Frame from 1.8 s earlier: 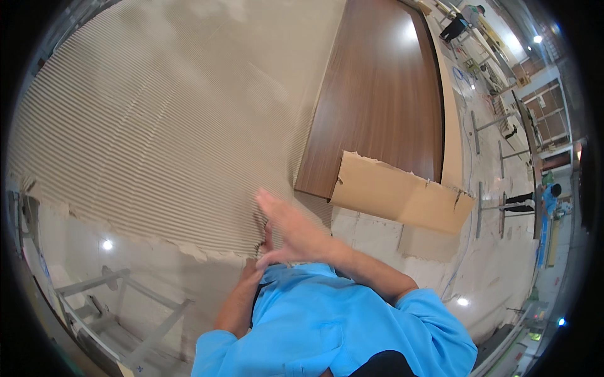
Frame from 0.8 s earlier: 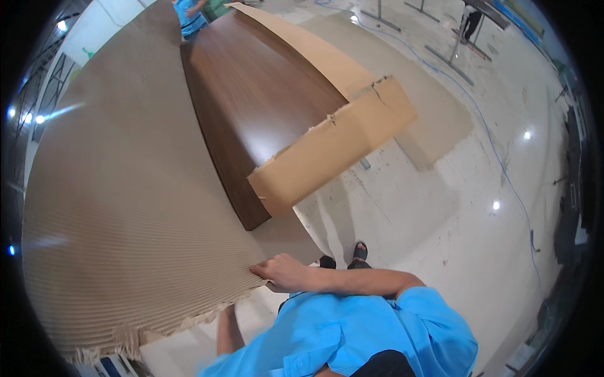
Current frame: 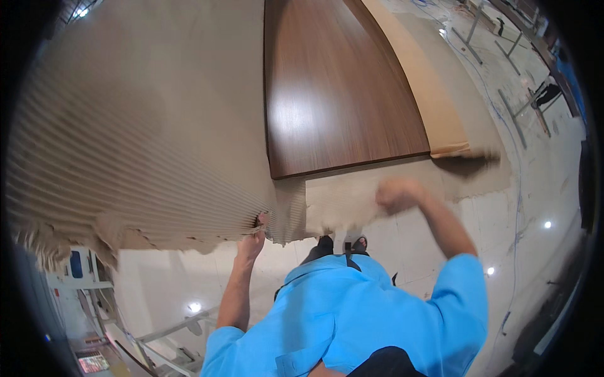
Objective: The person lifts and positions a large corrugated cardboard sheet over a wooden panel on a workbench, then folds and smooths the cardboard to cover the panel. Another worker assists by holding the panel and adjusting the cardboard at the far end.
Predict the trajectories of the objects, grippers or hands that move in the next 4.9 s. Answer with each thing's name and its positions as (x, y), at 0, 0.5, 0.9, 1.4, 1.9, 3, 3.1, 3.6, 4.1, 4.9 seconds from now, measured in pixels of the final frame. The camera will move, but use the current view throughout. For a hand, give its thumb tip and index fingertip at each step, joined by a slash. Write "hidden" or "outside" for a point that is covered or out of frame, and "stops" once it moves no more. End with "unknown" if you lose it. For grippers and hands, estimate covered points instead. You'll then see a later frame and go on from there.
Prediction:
large corrugated cardboard sheet: (170, 123) (367, 81) (340, 90) (331, 84) (342, 80) (326, 74) (328, 75) (312, 48) (321, 51) (357, 96)
left hand: (262, 219)/(261, 215) (301, 218)/(304, 200) (329, 226)/(328, 221) (296, 138)/(300, 130) (312, 140)/(302, 122) (298, 88)/(289, 77) (270, 77)/(258, 78) (268, 44)/(274, 48) (286, 66)/(284, 54) (351, 143)/(365, 126)
right hand: (375, 203)/(384, 204) (275, 262)/(259, 247) (314, 102)/(319, 79) (359, 149)/(370, 130) (356, 143)/(372, 127) (311, 124)/(327, 111) (312, 124)/(328, 112) (318, 129)/(337, 122) (283, 104)/(295, 94) (298, 158)/(317, 148)

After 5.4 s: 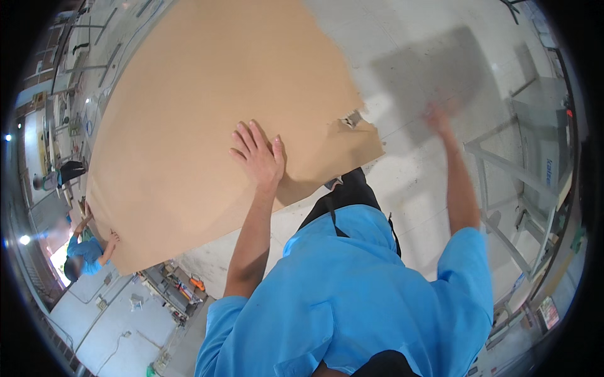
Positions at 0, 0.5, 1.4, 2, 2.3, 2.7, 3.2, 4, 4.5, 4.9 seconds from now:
large corrugated cardboard sheet: (212, 123) (217, 147) (232, 116) (232, 138) (227, 131) (207, 118) (183, 152) (150, 205) (140, 221) (131, 223)
left hand: (279, 138)/(254, 123) (275, 136)/(252, 121) (271, 150)/(251, 133) (308, 186)/(293, 166) (309, 181)/(295, 164) (309, 186)/(297, 165) (316, 180)/(309, 161) (198, 223)/(184, 227) (160, 212)/(151, 214) (159, 240)/(152, 242)
right hand: (419, 113)/(426, 104) (322, 169)/(317, 166) (366, 140)/(361, 131) (359, 151)/(373, 146) (360, 149)/(374, 150) (359, 150)/(373, 153) (371, 110)/(367, 96) (205, 155)/(195, 136) (198, 225)/(184, 215) (152, 212)/(142, 202)

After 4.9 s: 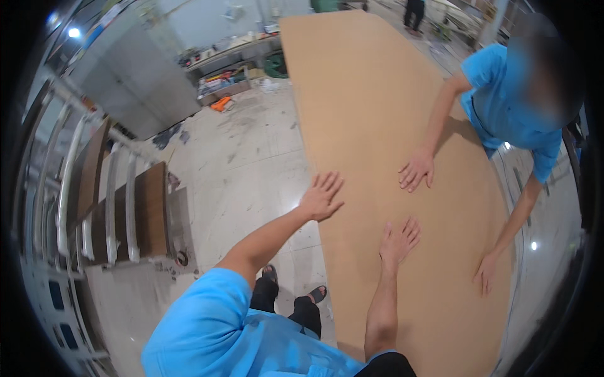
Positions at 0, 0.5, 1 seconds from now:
large corrugated cardboard sheet: (392, 165) (402, 180) (414, 187)
left hand: (345, 202)/(344, 178) (377, 154)/(377, 133) (368, 173)/(378, 153)
right hand: (390, 224)/(409, 217) (331, 216)/(353, 208) (414, 252)/(431, 261)

